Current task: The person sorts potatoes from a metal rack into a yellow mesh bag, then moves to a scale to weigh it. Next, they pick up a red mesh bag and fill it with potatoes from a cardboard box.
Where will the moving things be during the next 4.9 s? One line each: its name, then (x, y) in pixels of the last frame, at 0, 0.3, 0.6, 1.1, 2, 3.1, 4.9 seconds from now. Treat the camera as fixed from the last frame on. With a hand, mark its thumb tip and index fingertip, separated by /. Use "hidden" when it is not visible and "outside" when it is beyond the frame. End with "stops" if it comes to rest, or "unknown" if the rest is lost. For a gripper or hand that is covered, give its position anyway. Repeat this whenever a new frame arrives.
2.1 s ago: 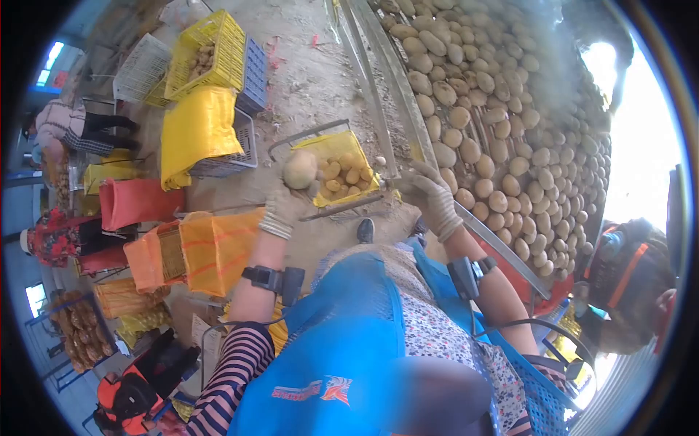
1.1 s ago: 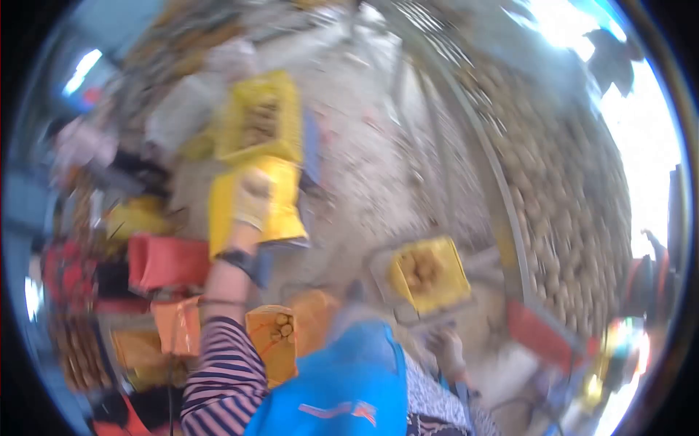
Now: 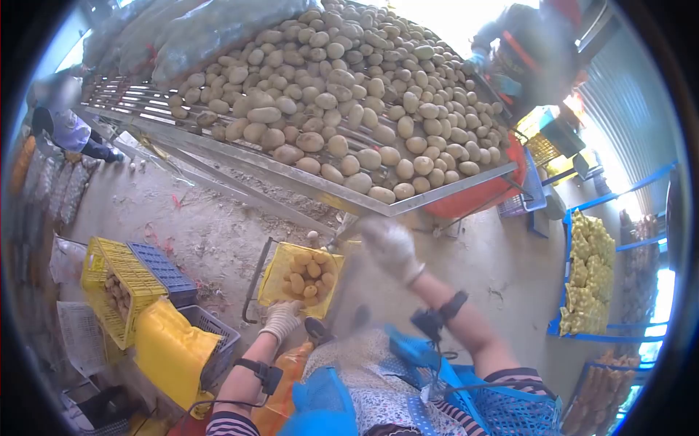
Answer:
yellow mesh bag of potatoes: (303, 279) (303, 279) (303, 279) (303, 279) (303, 279) (303, 279) (282, 281)
metal wire bag stand: (278, 281) (278, 281) (278, 281) (278, 281) (278, 281) (278, 281) (261, 270)
oblong potato: hidden hidden hidden (309, 99) (254, 226) (288, 282) hidden
left hand: (302, 316)/(300, 308) (261, 203)/(260, 191) (277, 97)/(259, 88) (300, 98)/(319, 90) (251, 216)/(244, 217) (263, 282)/(277, 271) (251, 311)/(246, 307)
right hand: (368, 242)/(360, 230) (369, 189)/(348, 183) (375, 179)/(370, 177) (382, 92)/(358, 103) (251, 90)/(248, 89) (252, 76)/(237, 98) (285, 273)/(272, 269)

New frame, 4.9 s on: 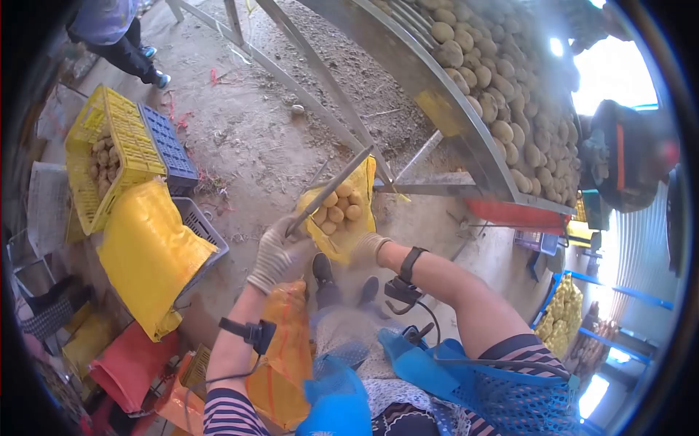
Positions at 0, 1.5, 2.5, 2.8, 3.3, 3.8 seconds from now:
yellow mesh bag of potatoes: (341, 213) (453, 327) (458, 340) (462, 339) (461, 340) (522, 354)
metal wire bag stand: (331, 191) (442, 277) hidden hidden hidden hidden
pale potato: hidden (438, 301) (438, 301) (446, 301) (476, 315) (570, 319)
left hand: (309, 241)/(302, 233) (423, 322)/(415, 316) (432, 299)/(434, 298) (442, 300)/(445, 295) (477, 314)/(472, 314) (570, 311)/(566, 314)
right hand: (356, 206)/(339, 194) (465, 366)/(458, 366) (462, 370)/(458, 370) (465, 371)/(461, 371) (464, 372)/(458, 373) (537, 373)/(533, 376)

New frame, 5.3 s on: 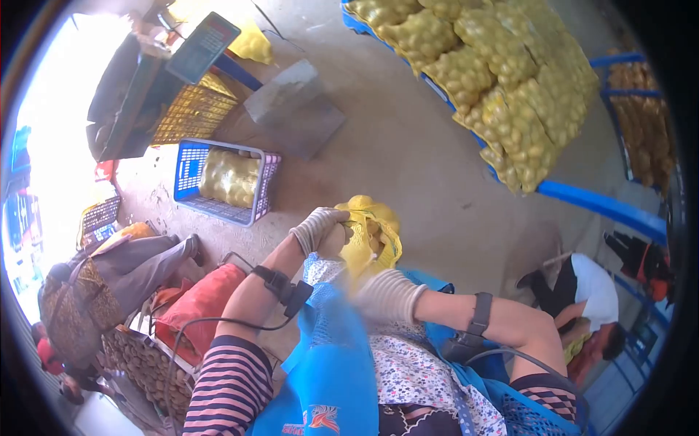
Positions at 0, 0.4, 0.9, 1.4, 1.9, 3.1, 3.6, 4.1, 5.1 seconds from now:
yellow mesh bag of potatoes: (369, 231) (314, 152) (278, 82) (276, 80) (286, 91) (289, 96) (281, 95) (268, 97) (259, 107)
pale potato: (333, 239) (252, 179) (226, 93) (235, 83) (238, 97) hidden hidden hidden hidden
left hand: (345, 215)/(347, 223) (266, 144)/(274, 151) (230, 69)/(236, 75) (236, 63)/(242, 68) (237, 77)/(243, 82) (259, 120)/(260, 119) (248, 121)/(254, 120) (244, 112)/(253, 116) (246, 116)/(259, 116)
right hand: (363, 305)/(369, 299) (331, 222)/(354, 219) (300, 101)/(318, 100) (283, 83)/(299, 85) (294, 71)/(302, 64) (299, 56)/(305, 60) (288, 51)/(293, 54) (139, 70)/(133, 67) (102, 140)/(110, 137)

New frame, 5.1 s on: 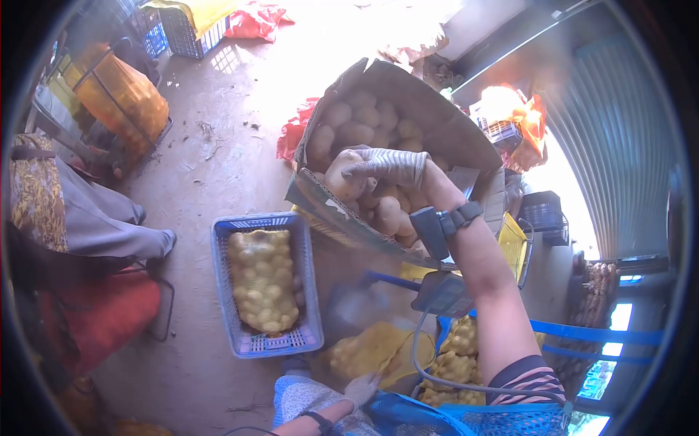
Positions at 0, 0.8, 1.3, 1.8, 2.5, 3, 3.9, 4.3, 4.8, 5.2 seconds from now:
yellow mesh bag of potatoes: (379, 354) (374, 360) (396, 362) (396, 353) (393, 347) (393, 347) (393, 347) (395, 350) (389, 353) (388, 349)
pair of potatoes: (347, 177) (450, 380) hidden hidden hidden hidden hidden hidden hidden hidden
pair of potatoes: hidden hidden hidden hidden hidden (393, 187) (503, 237) (416, 351) hidden hidden
left hand: (381, 379)/(377, 374) (371, 365)/(367, 361) (391, 369)/(387, 366) (376, 355)/(365, 350) (266, 326)/(265, 317) (265, 351)/(264, 345) (325, 345)/(312, 334) (378, 349)/(377, 343) (378, 359)/(379, 355) (377, 359)/(369, 350)
right hand: (340, 170)/(335, 172) (489, 365)/(442, 367) (399, 396)/(403, 389) (433, 380)/(433, 375) (401, 168)/(406, 155) (391, 203)/(394, 172) (517, 237)/(520, 194) (410, 357)/(425, 329) (409, 370)/(407, 363) (409, 378)/(409, 370)

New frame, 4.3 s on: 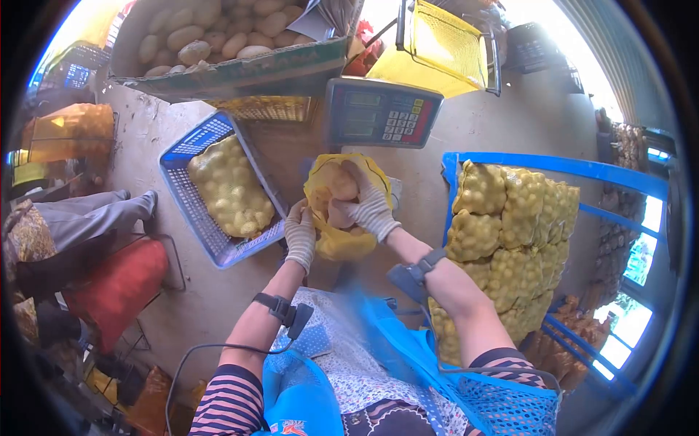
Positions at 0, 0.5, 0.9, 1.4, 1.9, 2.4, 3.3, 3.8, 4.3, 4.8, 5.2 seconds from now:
yellow mesh bag of potatoes: (344, 207) (350, 215) (344, 210) (338, 213) (338, 213) (338, 213) (346, 220) (356, 214) (354, 207) (343, 202) (336, 206)
large potato: hidden hidden hidden hidden hidden (182, 39) (348, 210) (358, 211) hidden hidden hidden
left hand: (308, 208)/(310, 202) (323, 223)/(326, 218) (322, 223)/(314, 215) (231, 323)/(224, 321) (117, 155)/(95, 144) (145, 67)/(133, 55) (311, 209)/(302, 205) (322, 217)/(321, 206) (325, 218)/(314, 208) (314, 214)/(309, 209) (278, 242)/(275, 242)
right hand: (335, 207)/(346, 164) (370, 232)/(369, 222) (354, 239)/(352, 228) (349, 314)/(347, 300) (173, 25)/(159, 16) (188, 41)/(176, 34) (352, 209)/(357, 196) (353, 214)/(371, 202) (350, 235)/(358, 217) (349, 231)/(358, 220) (342, 261)/(353, 243)

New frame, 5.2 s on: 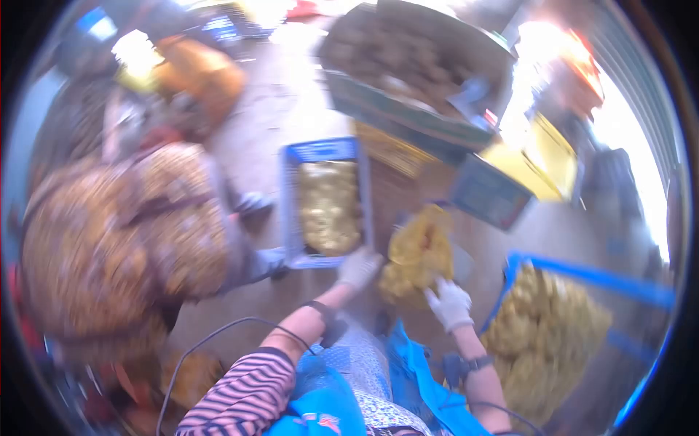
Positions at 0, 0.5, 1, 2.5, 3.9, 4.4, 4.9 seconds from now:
empty yellow mesh bag: hidden (91, 301) (91, 301) (91, 301) (91, 306) (78, 288) (78, 303)
left hand: (378, 261)/(371, 260) (256, 400)/(260, 402) (166, 422)/(169, 420) (89, 350)/(91, 350) (75, 315)/(73, 314) (83, 315)/(82, 319) (51, 308)/(52, 303)
right hand: (426, 294)/(437, 284) (322, 405)/(324, 394) (199, 374)/(199, 371) (81, 331)/(83, 328) (74, 309)/(74, 309) (59, 298)/(61, 297) (70, 325)/(71, 323)

